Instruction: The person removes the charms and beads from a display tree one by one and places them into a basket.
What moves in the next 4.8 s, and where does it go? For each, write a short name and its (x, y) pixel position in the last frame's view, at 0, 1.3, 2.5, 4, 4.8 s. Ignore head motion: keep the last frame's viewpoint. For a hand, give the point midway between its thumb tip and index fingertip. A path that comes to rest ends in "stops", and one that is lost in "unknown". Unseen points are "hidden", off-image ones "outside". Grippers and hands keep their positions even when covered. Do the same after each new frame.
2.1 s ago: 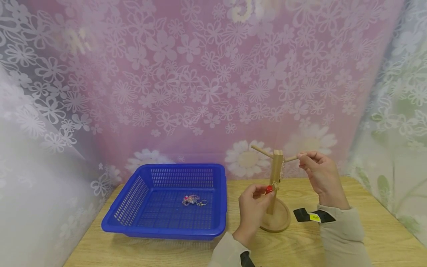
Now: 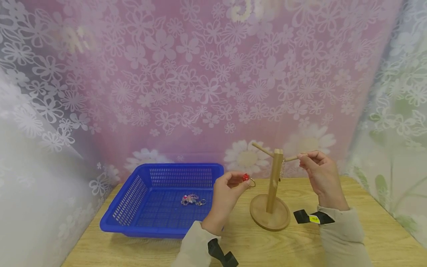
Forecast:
red charm keychain: (246, 178) (198, 173) (186, 178) (181, 196) (181, 196)
left hand: (252, 178) (203, 172) (191, 178) (188, 180) (202, 177)
right hand: (304, 155) (306, 163) (287, 164) (296, 173) (292, 172)

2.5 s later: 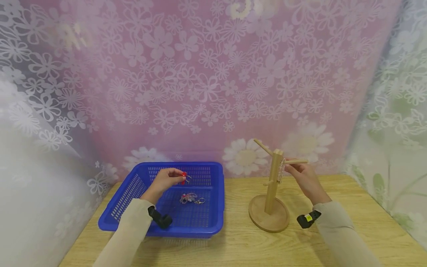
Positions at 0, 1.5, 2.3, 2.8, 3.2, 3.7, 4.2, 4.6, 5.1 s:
red charm keychain: (184, 177) (179, 194) stops
wooden display tree: (272, 188) (273, 188) (266, 184) stops
left hand: (190, 177) (187, 178) (201, 176) (218, 173) (229, 174) (242, 174) (252, 172) (260, 170) (266, 167)
right hand: (286, 163) (295, 172) (291, 171) stops

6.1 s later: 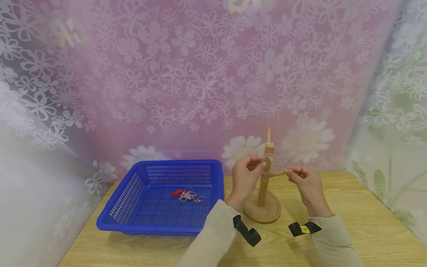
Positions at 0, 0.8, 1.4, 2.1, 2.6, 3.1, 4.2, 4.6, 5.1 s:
pale pink bead bracelet: (268, 163) (269, 163) (269, 162) (269, 162) (262, 165) (242, 171) (206, 176) (192, 178) (181, 179)
left hand: (269, 161) (272, 155) (273, 153) (272, 154) (264, 157) (247, 162) (210, 167) (197, 169) (186, 171)

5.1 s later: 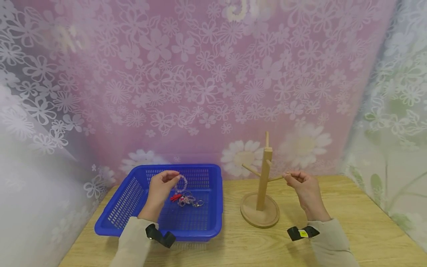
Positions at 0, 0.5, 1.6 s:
pale pink bead bracelet: (180, 183) (180, 184) (186, 214)

